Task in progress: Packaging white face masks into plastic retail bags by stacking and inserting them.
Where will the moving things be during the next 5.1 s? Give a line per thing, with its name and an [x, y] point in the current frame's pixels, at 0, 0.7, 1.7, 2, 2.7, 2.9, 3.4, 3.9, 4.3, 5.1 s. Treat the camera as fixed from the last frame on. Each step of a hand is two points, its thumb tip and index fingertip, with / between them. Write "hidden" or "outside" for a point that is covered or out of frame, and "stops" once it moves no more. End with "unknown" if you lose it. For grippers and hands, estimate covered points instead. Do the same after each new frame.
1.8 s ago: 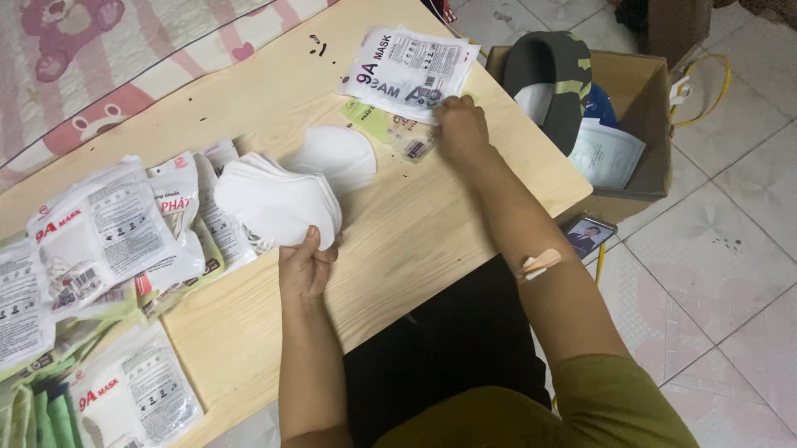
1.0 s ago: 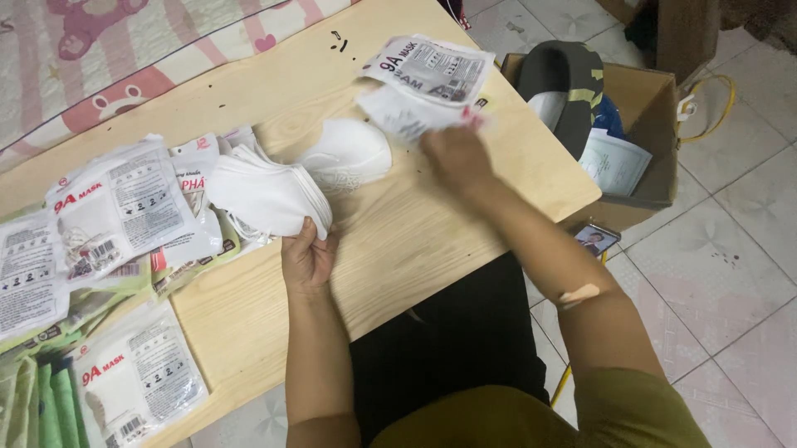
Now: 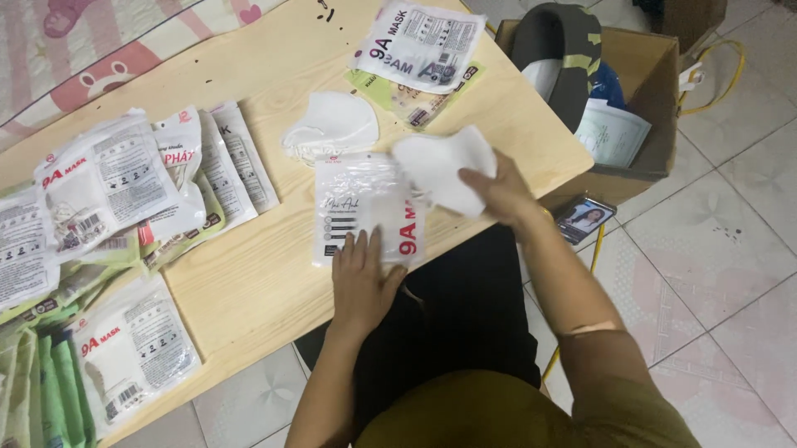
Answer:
stack of white face masks: [446, 168] [470, 167] [472, 165] [472, 166] [468, 165] [467, 165] [392, 295] [390, 293] [391, 297] [382, 244]
white 9A MASK plastic bag with red lettering: [367, 209] [327, 254] [299, 247] [296, 248] [290, 243] [296, 253] [301, 252] [305, 242] [304, 254] [305, 263]
left hand: [405, 271]/[376, 229] [349, 235]/[337, 220] [346, 260]/[335, 236] [345, 252]/[330, 233] [328, 247]/[322, 251] [325, 257]/[324, 269] [345, 255]/[346, 249] [341, 257]/[341, 249] [333, 265]/[325, 246] [332, 268]/[324, 251]
right hand: [458, 173]/[463, 154] [482, 167]/[483, 146] [485, 167]/[487, 149] [485, 167]/[487, 148] [488, 169]/[490, 146] [487, 169]/[487, 149] [390, 280]/[373, 283] [383, 270]/[363, 271] [387, 279]/[371, 280] [386, 230]/[379, 211]

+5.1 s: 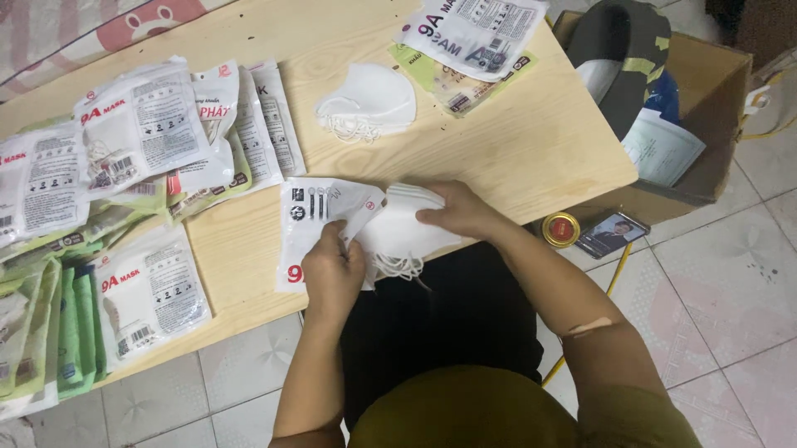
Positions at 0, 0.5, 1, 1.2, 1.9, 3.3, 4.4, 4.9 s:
stack of white face masks: [405, 227] [390, 236] hidden hidden hidden hidden hidden hidden
white 9A MASK plastic bag with red lettering: [326, 234] [324, 245] [333, 247] [338, 245] [347, 242] [312, 213] [45, 311] [45, 311]
bunch of folded white face masks: [369, 101] [369, 101] [369, 101] [369, 101] [369, 101] [369, 101] [369, 101] [343, 112]
left hand: [352, 243]/[346, 224] [363, 238]/[352, 206] [400, 241]/[390, 210] [406, 290]/[381, 223] [384, 287]/[386, 245] [255, 253]/[213, 229] [307, 195]/[294, 172] [306, 168]/[302, 155]
right hand: [411, 213]/[407, 192] [398, 242]/[392, 229] [380, 240]/[377, 234] [403, 203]/[392, 194] [372, 208]/[367, 192] [371, 219]/[374, 205] [379, 80]/[381, 72] [367, 101]/[371, 76]

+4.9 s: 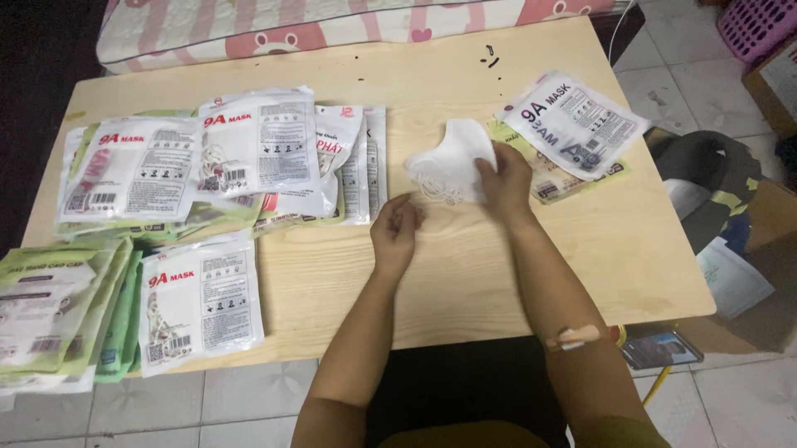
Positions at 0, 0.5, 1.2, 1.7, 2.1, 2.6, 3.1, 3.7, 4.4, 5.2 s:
bunch of folded white face masks: [451, 164] [443, 246] [444, 259] [449, 243] [445, 244] [439, 250] [440, 244] [446, 241] [440, 237] [447, 240]
single white face mask: hidden [461, 165] [471, 159] [456, 226] hidden hidden hidden hidden hidden hidden
single white face mask: hidden hidden hidden [456, 164] [456, 164] [456, 164] [456, 164] [456, 164] [485, 149] hidden
left hand: [409, 207]/[409, 195] [424, 214]/[430, 203] [436, 232]/[435, 215] [414, 215]/[420, 203] [405, 209]/[413, 195] [410, 212]/[402, 189] [412, 209]/[405, 187] [431, 224]/[440, 214] [425, 223]/[435, 210] [424, 207]/[430, 203]
right hand: [478, 161]/[490, 142] [468, 207]/[469, 194] [499, 163]/[518, 141] [471, 207]/[472, 186] [461, 212]/[461, 195] [477, 193]/[476, 183] [454, 206]/[454, 197] [473, 181]/[475, 178] [529, 147]/[535, 143] [478, 175]/[497, 162]

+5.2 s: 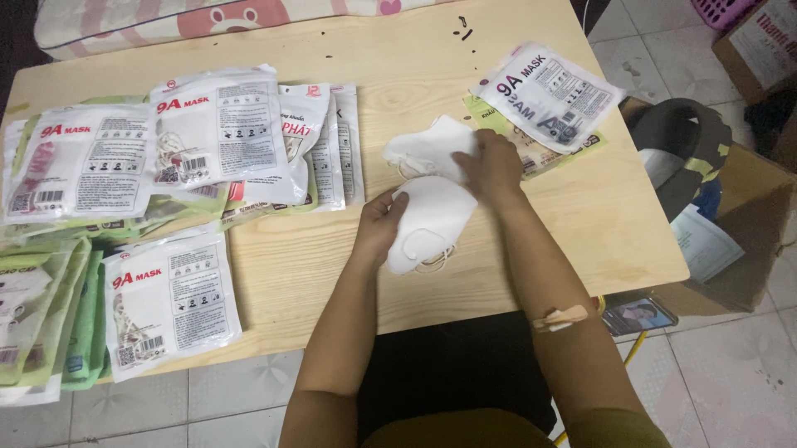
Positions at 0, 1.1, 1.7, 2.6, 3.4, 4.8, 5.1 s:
single white face mask: [432, 147] [438, 208] hidden hidden hidden hidden hidden
single white face mask: hidden [432, 144] [432, 144] [432, 144] [430, 139] [431, 205] [445, 181]
left hand: [403, 191]/[408, 187] [399, 186]/[412, 183] [403, 188]/[412, 184] [413, 196]/[417, 195] [424, 198]/[429, 200] [396, 179]/[415, 179] [399, 181]/[413, 181]
right hand: [457, 155]/[476, 140] [457, 185]/[454, 172] [447, 194]/[443, 180] [465, 154]/[476, 141] [459, 138]/[465, 126] [454, 179]/[454, 170] [475, 159]/[476, 153]

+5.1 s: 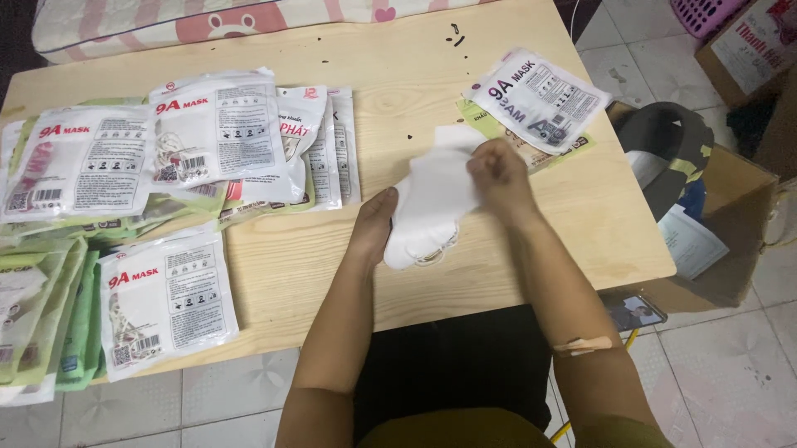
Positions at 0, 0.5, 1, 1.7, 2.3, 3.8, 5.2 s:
bunch of folded white face masks: [423, 227] [425, 223] [427, 225] [428, 214] [441, 218] [419, 230] [398, 223]
single white face mask: [458, 138] [458, 138] [449, 151] [434, 198] hidden hidden hidden
left hand: [395, 187]/[409, 186] [404, 194]/[408, 190] [403, 198]/[403, 178] [397, 185]/[406, 189] [421, 186]/[421, 167] [357, 182]/[397, 168] [374, 182]/[399, 197]
right hand: [470, 164]/[471, 159] [450, 172]/[449, 170] [464, 157]/[480, 136] [446, 187]/[449, 150] [466, 204]/[462, 193] [457, 213]/[461, 201] [404, 261]/[413, 233]

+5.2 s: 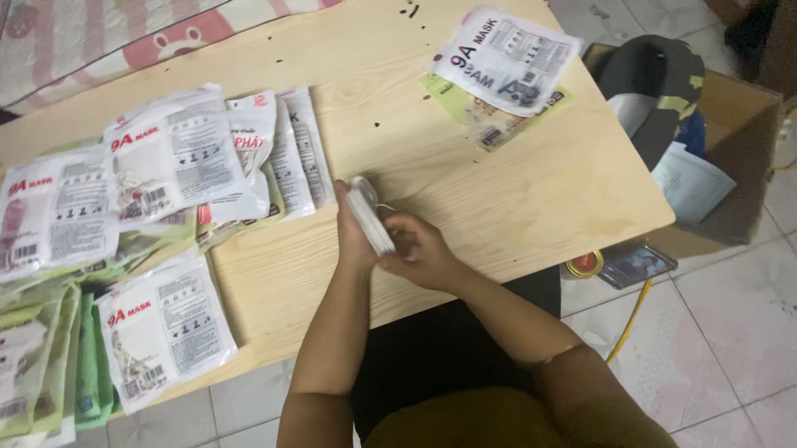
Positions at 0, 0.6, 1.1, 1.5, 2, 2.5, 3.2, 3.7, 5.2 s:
bunch of folded white face masks: [370, 217] [372, 227] [379, 227] [377, 228] [386, 226] stops
left hand: [340, 179]/[370, 188] [346, 178]/[383, 184] [348, 176]/[386, 183] [354, 163]/[390, 169] [357, 177]/[388, 182] [359, 176]/[385, 183] [359, 173]/[388, 180] stops
right hand: [380, 255]/[384, 224] [401, 235]/[387, 220] [405, 233]/[403, 208] [415, 228]/[407, 210] [400, 242]/[396, 227] [394, 243]/[391, 226] [404, 236]/[394, 220] [403, 238]/[393, 218] [411, 231]/[398, 207]

